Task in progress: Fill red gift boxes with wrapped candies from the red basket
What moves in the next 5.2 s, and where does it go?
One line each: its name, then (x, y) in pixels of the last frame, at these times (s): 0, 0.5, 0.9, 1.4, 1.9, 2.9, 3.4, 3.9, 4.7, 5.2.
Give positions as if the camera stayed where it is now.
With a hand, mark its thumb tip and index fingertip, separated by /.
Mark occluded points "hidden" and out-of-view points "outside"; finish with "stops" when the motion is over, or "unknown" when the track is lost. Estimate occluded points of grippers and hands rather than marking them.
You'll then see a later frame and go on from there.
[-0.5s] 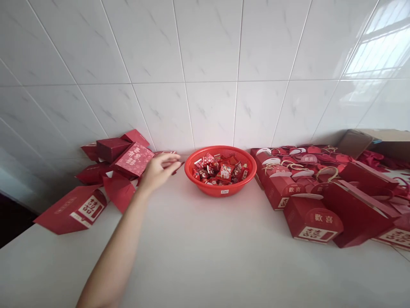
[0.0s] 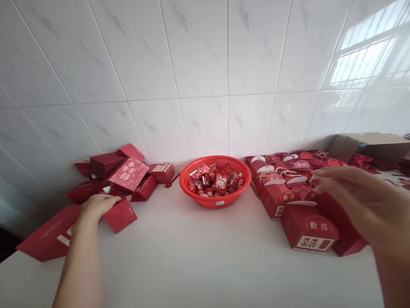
red gift box with oval window: (137, 212) (159, 212) (174, 237) (196, 228) (217, 238) (219, 230) (222, 233) stops
handful of red wrapped candies: hidden hidden hidden hidden hidden hidden hidden hidden (211, 168) (226, 165)
right hand: (320, 181)/(319, 175) (223, 204)/(222, 205) (206, 196)/(208, 196) (219, 204)/(224, 195) (224, 205)/(225, 208) (223, 210)/(225, 212) (230, 173)/(238, 179) (225, 169)/(232, 174) (228, 170)/(227, 170) (227, 164)/(232, 168)

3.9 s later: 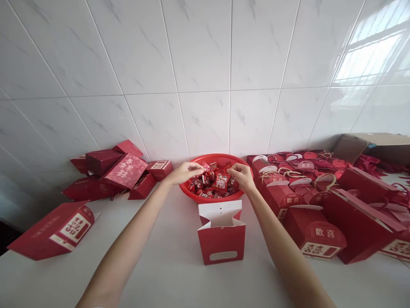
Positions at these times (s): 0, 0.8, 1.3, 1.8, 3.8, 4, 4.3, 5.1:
handful of red wrapped candies: hidden (212, 167) (227, 165) (232, 160) (247, 155) (247, 156) (239, 159) (223, 166)
bright red wrapped candy: hidden hidden hidden hidden hidden (224, 175) (211, 171) (208, 176)
left hand: (208, 171)/(205, 173) (209, 169)/(209, 170) (217, 169)/(218, 164) (199, 188)/(200, 183) unknown
right hand: (227, 169)/(233, 174) (229, 170)/(228, 169) (228, 164)/(233, 168) (231, 161)/(233, 164) (251, 152)/(252, 152) (250, 152)/(252, 152) (241, 157)/(242, 158) (225, 164)/(226, 163)

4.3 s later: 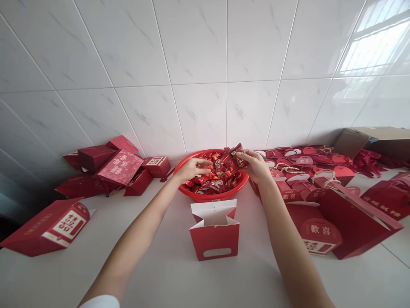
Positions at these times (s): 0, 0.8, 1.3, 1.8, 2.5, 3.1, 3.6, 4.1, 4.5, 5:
red gift box with oval window: (215, 234) (215, 234) (215, 234) (215, 234) (215, 234) (215, 234) (215, 232) (216, 215) stops
handful of red wrapped candies: (234, 155) (216, 163) (229, 173) (239, 167) (234, 159) (222, 163) (215, 194) (216, 187) (222, 180) hidden
bright red wrapped candy: (206, 168) (201, 173) (209, 207) hidden hidden hidden hidden hidden hidden hidden
left hand: (213, 173)/(213, 164) (210, 177)/(210, 168) (214, 207)/(215, 201) (208, 207)/(213, 210) (219, 176)/(220, 177) (212, 171)/(215, 161) (204, 219)/(212, 201) (205, 208)/(210, 191) stops
right hand: (236, 153)/(237, 154) (218, 161)/(220, 159) (229, 182)/(230, 170) (241, 175)/(243, 165) (231, 165)/(232, 160) (223, 172)/(224, 162) (214, 208)/(207, 198) (215, 197)/(210, 192) (216, 187)/(211, 181) (217, 198)/(210, 195)

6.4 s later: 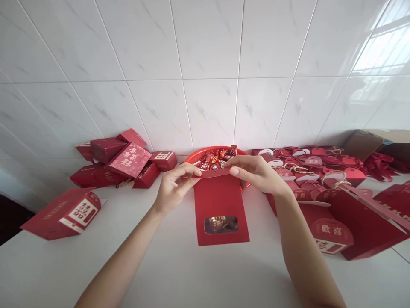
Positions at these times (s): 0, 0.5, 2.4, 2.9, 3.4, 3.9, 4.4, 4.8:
red gift box with oval window: (220, 208) (224, 199) hidden hidden hidden hidden hidden hidden
red gift box with rounded flaps and cream label: (64, 214) (64, 214) (64, 214) (98, 207) (141, 198) (240, 228) (229, 223) (226, 228)
right hand: (228, 173)/(224, 172) (229, 173)/(230, 175) (277, 229)/(268, 224) (245, 255)/(236, 258) (241, 249)/(233, 253) (269, 231)/(257, 224) (256, 223)/(264, 227) (252, 229)/(257, 223)

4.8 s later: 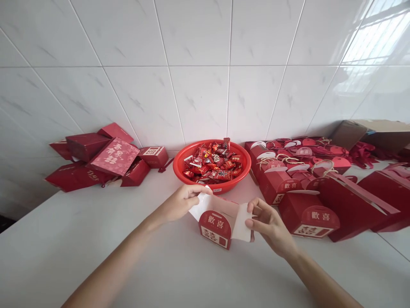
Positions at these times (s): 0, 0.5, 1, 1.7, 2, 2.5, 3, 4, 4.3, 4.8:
left hand: (200, 202)/(213, 195) (209, 204)/(208, 198) (199, 241)/(212, 187) (195, 195)/(196, 186) (194, 192)/(192, 184) (195, 189)/(194, 192) (203, 217)/(201, 179) (200, 211)/(204, 174) (203, 211)/(204, 174) (202, 205)/(207, 173)
right hand: (246, 221)/(250, 215) (238, 235)/(230, 220) (231, 246)/(229, 204) (223, 251)/(232, 205) (223, 258)/(235, 208) (227, 258)/(243, 207) (229, 256)/(257, 211) (237, 261)/(255, 203) (237, 258)/(253, 202) (236, 252)/(252, 200)

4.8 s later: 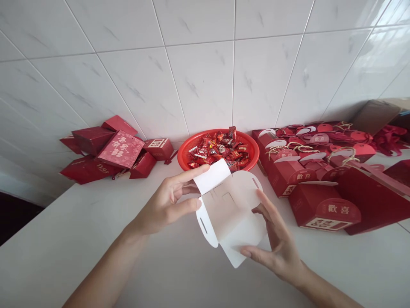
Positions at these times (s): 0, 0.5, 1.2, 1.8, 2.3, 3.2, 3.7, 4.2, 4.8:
red gift box with rounded flaps and cream label: (227, 212) (230, 208) (229, 210) (197, 192) (194, 183) (209, 193) (213, 208) (217, 212) (223, 217)
left hand: (207, 199)/(211, 165) (213, 195)/(216, 171) (207, 200)/(213, 168) (166, 194)/(164, 148) (164, 160)/(165, 143) (191, 188)/(198, 170) (207, 204)/(204, 206) (214, 205)/(201, 209) (220, 218)/(206, 213)
right hand: (244, 246)/(261, 193) (243, 226)/(254, 186) (249, 230)/(257, 186) (222, 216)/(239, 167) (212, 205)/(222, 156) (226, 194)/(226, 155) (222, 198)/(216, 173) (222, 190)/(216, 176) (224, 189)/(217, 179)

